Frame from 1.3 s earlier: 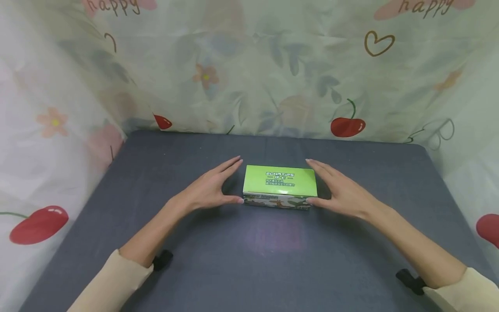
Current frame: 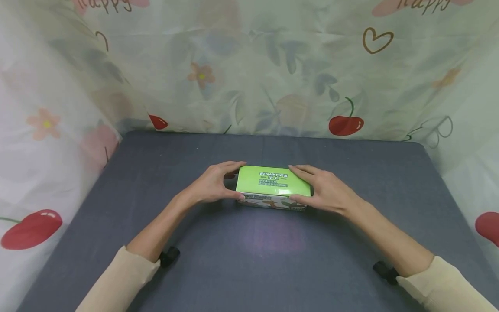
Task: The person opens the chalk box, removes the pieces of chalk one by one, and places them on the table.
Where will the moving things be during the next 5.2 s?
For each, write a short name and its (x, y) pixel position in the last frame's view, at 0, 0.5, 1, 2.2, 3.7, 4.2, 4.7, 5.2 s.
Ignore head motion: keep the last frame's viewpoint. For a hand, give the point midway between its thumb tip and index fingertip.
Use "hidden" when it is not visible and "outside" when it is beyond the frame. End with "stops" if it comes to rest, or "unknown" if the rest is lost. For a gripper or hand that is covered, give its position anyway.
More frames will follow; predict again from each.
right hand: (288, 182) (290, 182) (291, 178) (308, 181) (303, 176) stops

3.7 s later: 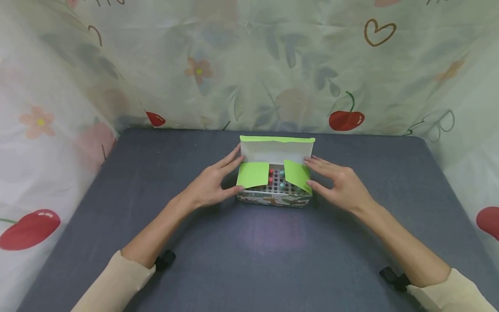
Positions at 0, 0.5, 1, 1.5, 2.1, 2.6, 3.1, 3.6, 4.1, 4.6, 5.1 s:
left hand: (244, 171) (246, 173) (247, 173) (247, 174) (249, 173) (246, 169) (240, 163) (235, 164) (231, 165) (229, 169) (230, 174)
right hand: (303, 173) (301, 174) (301, 174) (301, 175) (298, 175) (304, 171) (311, 169) (314, 170) (318, 172) (319, 176) (318, 181)

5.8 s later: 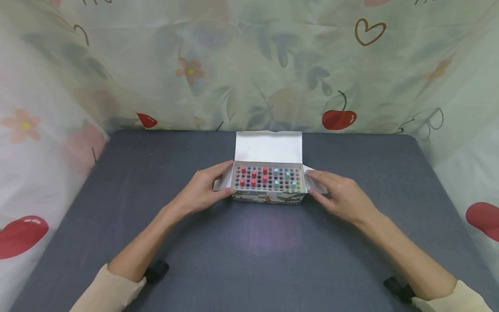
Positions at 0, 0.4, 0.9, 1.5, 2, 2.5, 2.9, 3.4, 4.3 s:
right hand: (307, 183) (308, 181) (302, 180) (293, 184) (291, 185) (290, 184) (291, 183) (292, 180) (296, 172)

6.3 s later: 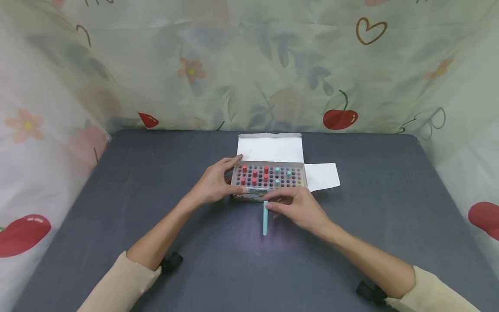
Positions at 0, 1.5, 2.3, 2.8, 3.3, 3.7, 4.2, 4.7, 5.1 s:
light blue chalk stick: (265, 218) (257, 232) stops
right hand: (264, 203) (256, 215) (258, 214) (263, 208) (273, 194) (282, 181) (290, 171) (291, 173) (288, 174)

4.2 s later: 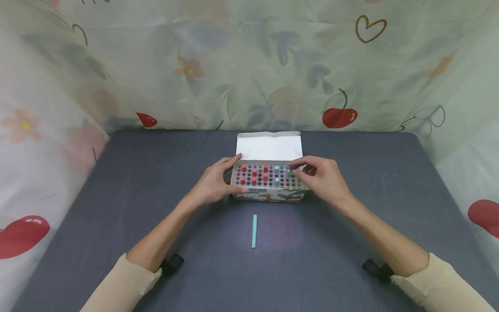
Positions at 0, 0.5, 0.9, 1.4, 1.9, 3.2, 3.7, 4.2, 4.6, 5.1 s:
light blue chalk stick: (288, 172) (288, 172) (288, 173) (288, 171) (290, 172) (292, 175) (287, 188) (278, 204) (270, 216) (264, 227)
right hand: (290, 170) (290, 172) (288, 174) (286, 174) (288, 171) (291, 166) (285, 177) (275, 193) (268, 204) (263, 212)

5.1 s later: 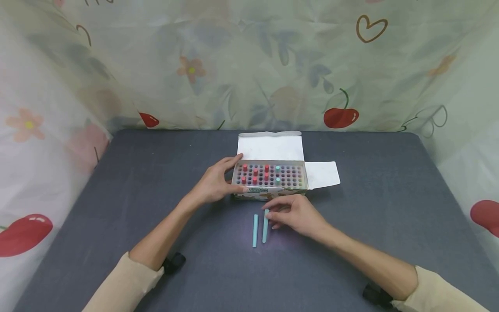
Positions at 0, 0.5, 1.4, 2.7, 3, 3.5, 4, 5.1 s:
right hand: (264, 211) (263, 214) (264, 217) (277, 195) (284, 184) (281, 177) (277, 180) (277, 179)

